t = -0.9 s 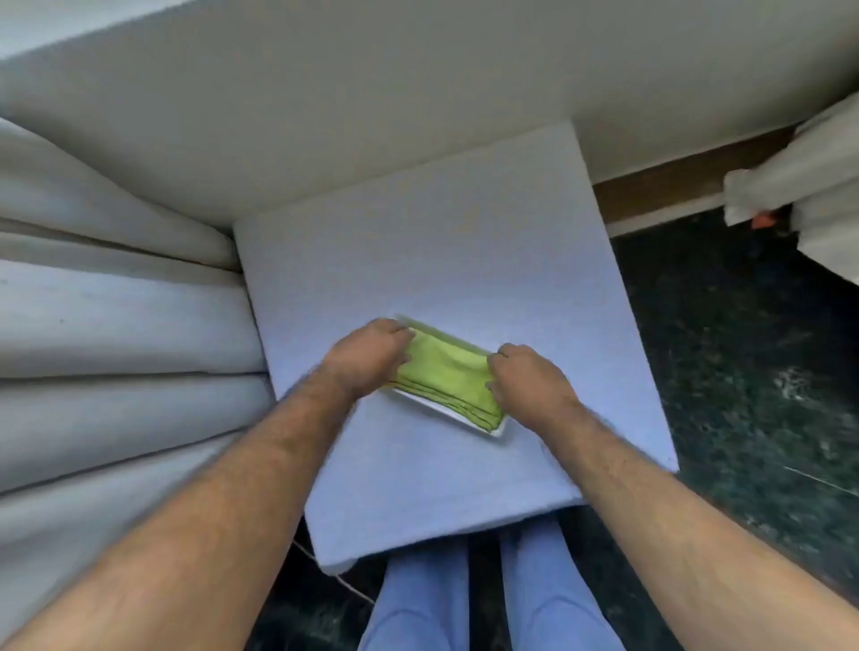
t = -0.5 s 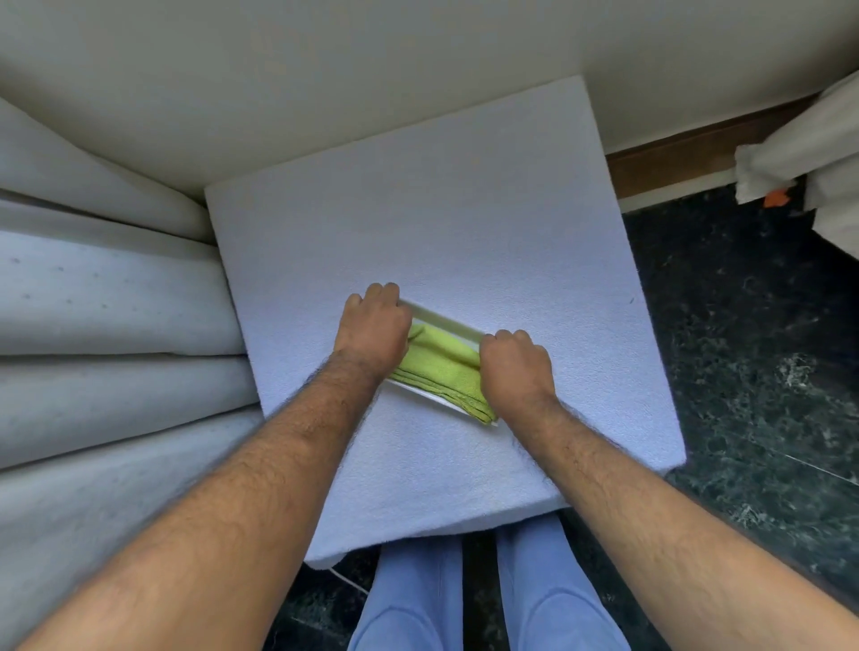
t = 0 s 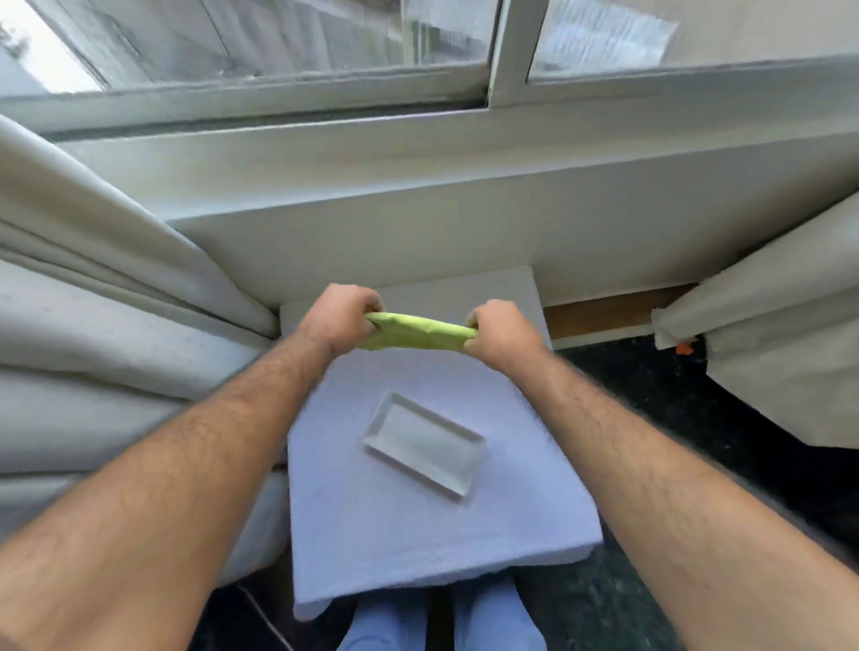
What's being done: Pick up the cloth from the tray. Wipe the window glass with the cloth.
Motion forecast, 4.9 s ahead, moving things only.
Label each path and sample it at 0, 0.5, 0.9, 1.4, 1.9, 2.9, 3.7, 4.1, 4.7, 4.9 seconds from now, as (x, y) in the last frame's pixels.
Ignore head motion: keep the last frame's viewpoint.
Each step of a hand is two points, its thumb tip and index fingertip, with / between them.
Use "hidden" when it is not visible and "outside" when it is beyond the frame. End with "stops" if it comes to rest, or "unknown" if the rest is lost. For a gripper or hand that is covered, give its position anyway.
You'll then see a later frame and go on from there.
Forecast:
folded lime-green cloth: (419, 332) outside hidden hidden hidden hidden hidden hidden hidden hidden
left hand: (366, 328)/(377, 321) outside unknown
right hand: (478, 344)/(469, 339) outside unknown

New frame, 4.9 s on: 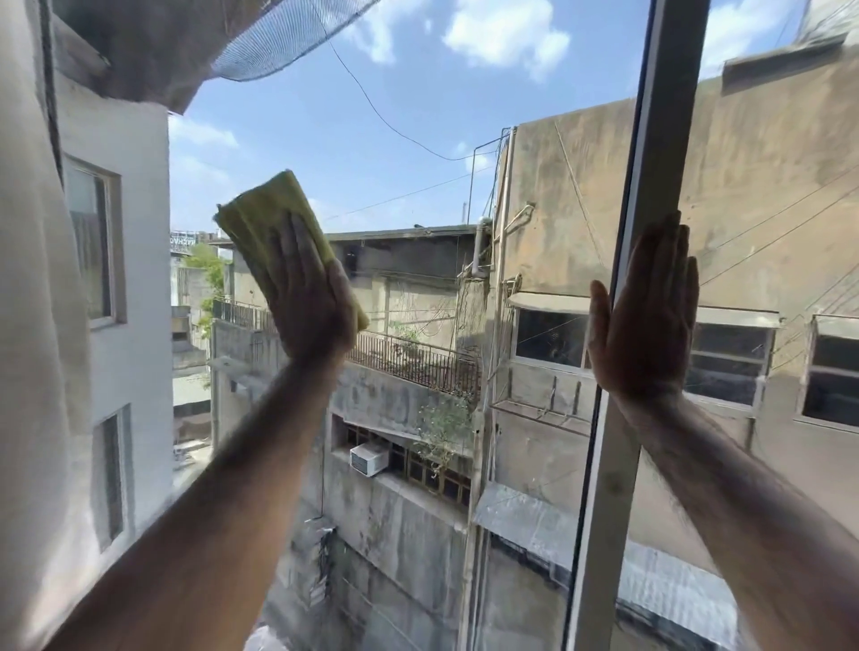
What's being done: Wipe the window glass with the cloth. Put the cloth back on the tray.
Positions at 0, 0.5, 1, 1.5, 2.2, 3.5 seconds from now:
folded lime-green cloth: (285, 255) (353, 316) (428, 267) (435, 288) (448, 291) outside
left hand: (324, 263)/(284, 221) (393, 337)/(372, 290) (475, 291)/(450, 238) (416, 249)/(428, 204) (427, 253)/(418, 223) outside
right hand: (610, 277)/(668, 227) (612, 278)/(670, 229) (612, 278)/(670, 229) (608, 279)/(670, 227) (514, 329)/(553, 251) outside

